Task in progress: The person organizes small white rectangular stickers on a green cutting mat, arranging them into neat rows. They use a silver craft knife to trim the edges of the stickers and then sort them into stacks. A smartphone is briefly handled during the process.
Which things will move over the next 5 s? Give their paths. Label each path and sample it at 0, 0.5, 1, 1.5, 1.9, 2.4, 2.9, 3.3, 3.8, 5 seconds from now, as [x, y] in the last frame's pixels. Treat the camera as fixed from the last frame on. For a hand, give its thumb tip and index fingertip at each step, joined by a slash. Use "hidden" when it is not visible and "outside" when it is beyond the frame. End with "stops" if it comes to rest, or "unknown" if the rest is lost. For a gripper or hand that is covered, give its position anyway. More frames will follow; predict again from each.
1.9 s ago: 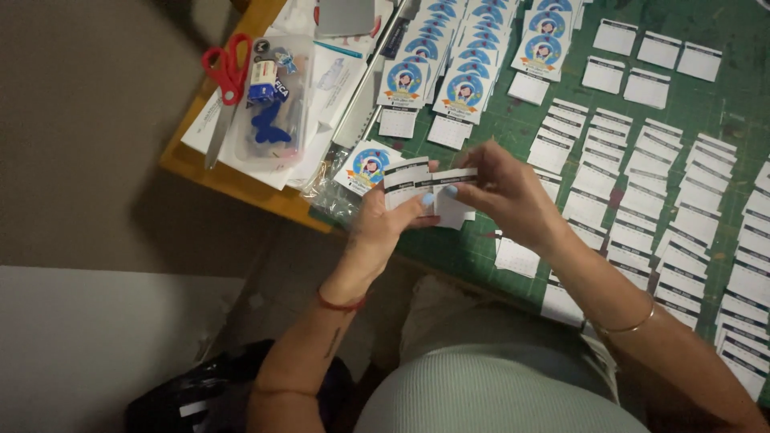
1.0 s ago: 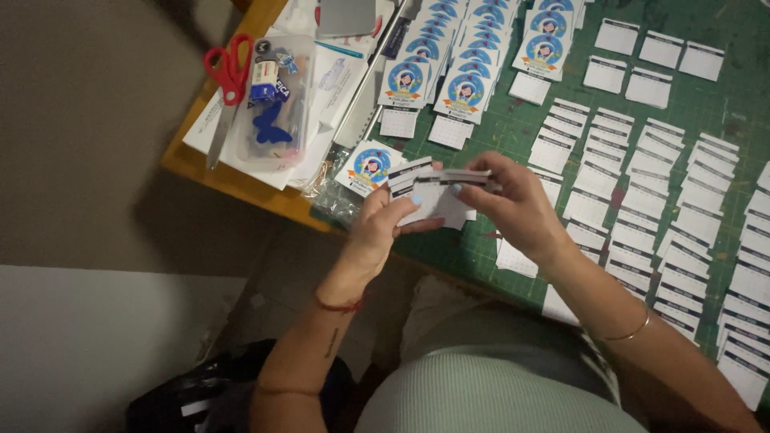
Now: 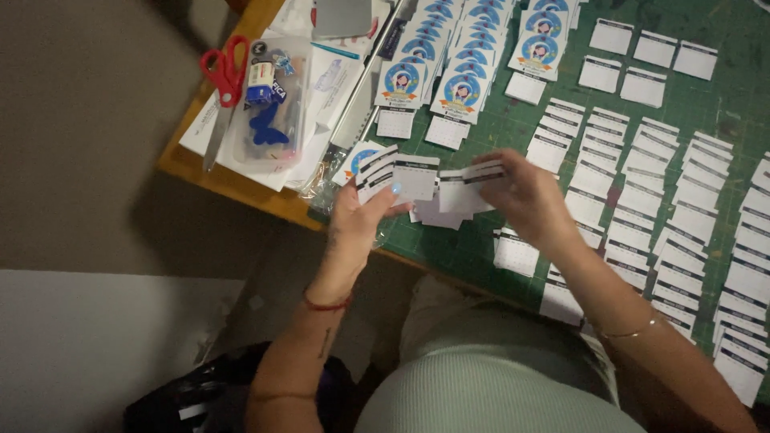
bunch of small white calendar cards: [407, 179] [394, 179] [409, 182] [430, 184] [431, 184] [438, 183] [437, 187] [438, 183] stops
left hand: [393, 193]/[390, 169] [394, 188]/[391, 168] [416, 192]/[408, 170] [419, 197]/[417, 177] [412, 193]/[409, 171] [414, 196]/[418, 172] [430, 197]/[422, 165] [417, 196]/[417, 172] [415, 192]/[411, 175] [416, 205]/[417, 159]
right hand: [484, 192]/[477, 167] [459, 202]/[462, 155] [446, 184]/[449, 169] [445, 194]/[452, 181] [456, 191]/[459, 188] [462, 182]/[459, 178] [451, 205]/[445, 175] [455, 195]/[451, 165] [459, 191]/[455, 163] [461, 191]/[455, 155]

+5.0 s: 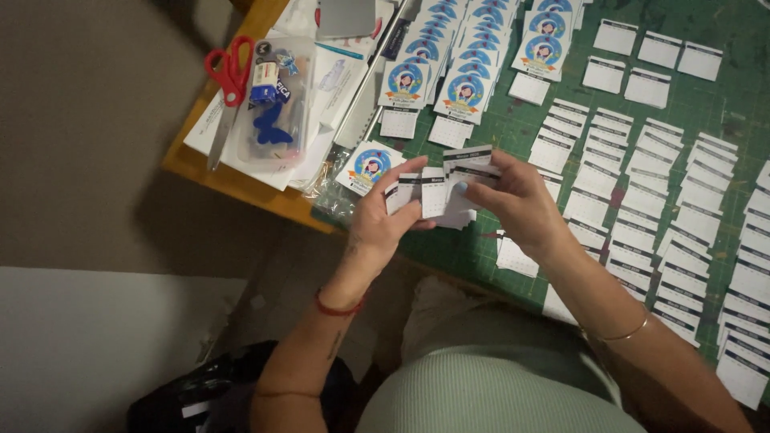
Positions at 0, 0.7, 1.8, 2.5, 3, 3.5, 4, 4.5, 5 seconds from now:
bunch of small white calendar cards: [445, 183] [445, 180] [498, 165] [452, 163] [496, 156] [483, 179] [476, 182] [478, 183] [472, 185]
left hand: [419, 204]/[420, 159] [399, 192]/[399, 151] [407, 186]/[415, 170] [434, 195]/[433, 182] [437, 202]/[436, 182] [446, 196]/[453, 193] [446, 192]/[444, 197] [437, 189]/[434, 195] [444, 189]/[430, 193]
right hand: [463, 191]/[458, 155] [474, 186]/[467, 157] [504, 172]/[501, 149] [454, 171]/[454, 147] [496, 169]/[494, 141] [489, 194]/[487, 163] stops

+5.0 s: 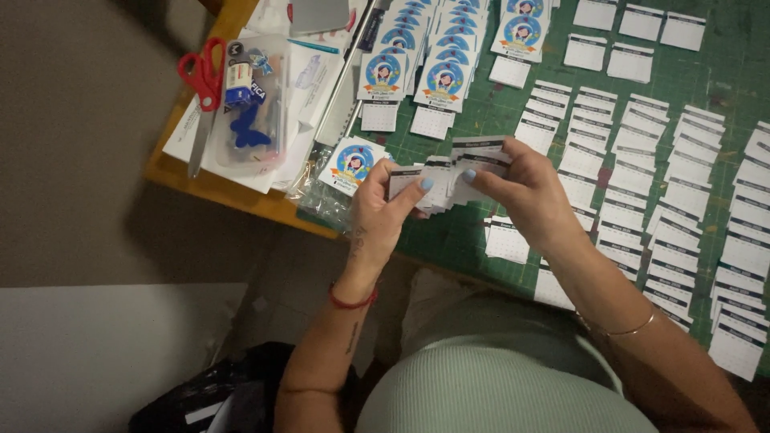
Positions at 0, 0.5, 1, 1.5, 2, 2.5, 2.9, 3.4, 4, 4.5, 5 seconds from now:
bunch of small white calendar cards: [457, 172] [461, 170] [476, 159] [472, 163] [457, 179] [448, 180] [436, 189] [440, 181] [449, 181] stops
left hand: [428, 178]/[415, 183] [422, 180]/[428, 179] [410, 188]/[405, 155] [412, 191]/[406, 158] [428, 190]/[428, 170] [424, 186]/[425, 171] [425, 196]/[423, 190] [410, 188]/[415, 158] [419, 190]/[419, 148] [468, 189]/[481, 156] [498, 193]/[509, 170]
right hand: [473, 181]/[466, 149] [473, 174]/[467, 148] [484, 171]/[477, 145] [481, 172]/[473, 151] [470, 178]/[456, 173] [462, 185]/[453, 166] [442, 188]/[442, 159] [622, 245]/[609, 206] outside outside outside

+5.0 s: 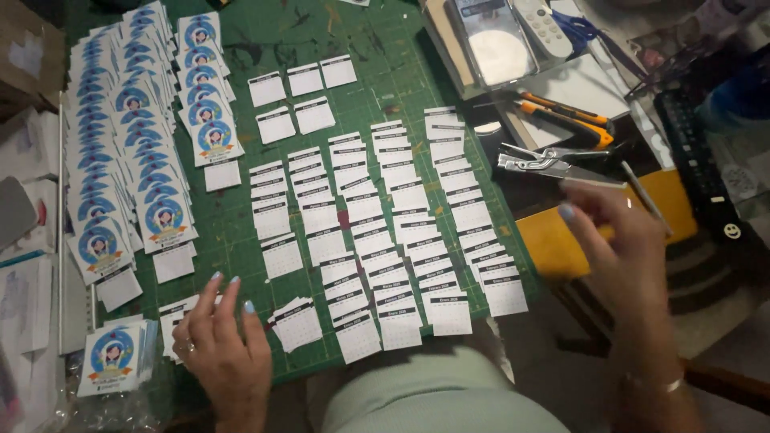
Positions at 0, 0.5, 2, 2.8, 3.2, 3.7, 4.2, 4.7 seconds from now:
smartphone in a clear case: [496, 40] [480, 24] [382, 166] [387, 166] [390, 164] [397, 153] [463, 33] [467, 29]
left hand: [243, 306]/[235, 284] [251, 305]/[238, 281] [339, 171]/[357, 150] [341, 174]/[361, 150] [343, 174]/[363, 150] [355, 166]/[371, 142] [411, 132]/[418, 108] [409, 317]/[437, 276]
right hand: [564, 210]/[563, 187] [464, 76]/[521, 16] [403, 239]/[406, 190] [410, 238]/[411, 188] [406, 238]/[433, 173] [388, 235]/[439, 154] [449, 104]/[505, 4] [461, 81]/[498, 19]

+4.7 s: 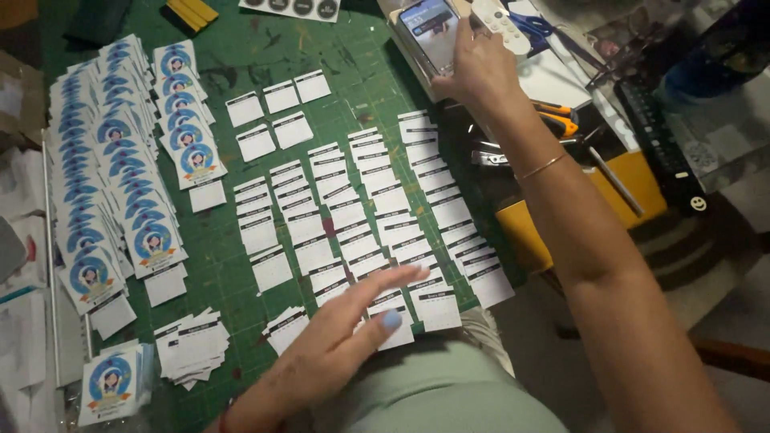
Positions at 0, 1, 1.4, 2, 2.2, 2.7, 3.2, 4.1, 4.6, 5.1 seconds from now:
white remote control: [502, 23] [482, 15] [482, 12] [478, 10] outside outside [487, 7] hidden hidden hidden
left hand: [397, 314]/[422, 272] [295, 362]/[331, 312] [287, 375]/[318, 324] [253, 341]/[227, 315] [252, 341]/[229, 314] [246, 343]/[227, 316] [235, 343]/[216, 319] stops
right hand: [433, 86]/[461, 25] [485, 17]/outside [484, 19]/[493, 2] [483, 19]/outside outside outside/[484, 6] [487, 11]/[488, 16] unknown

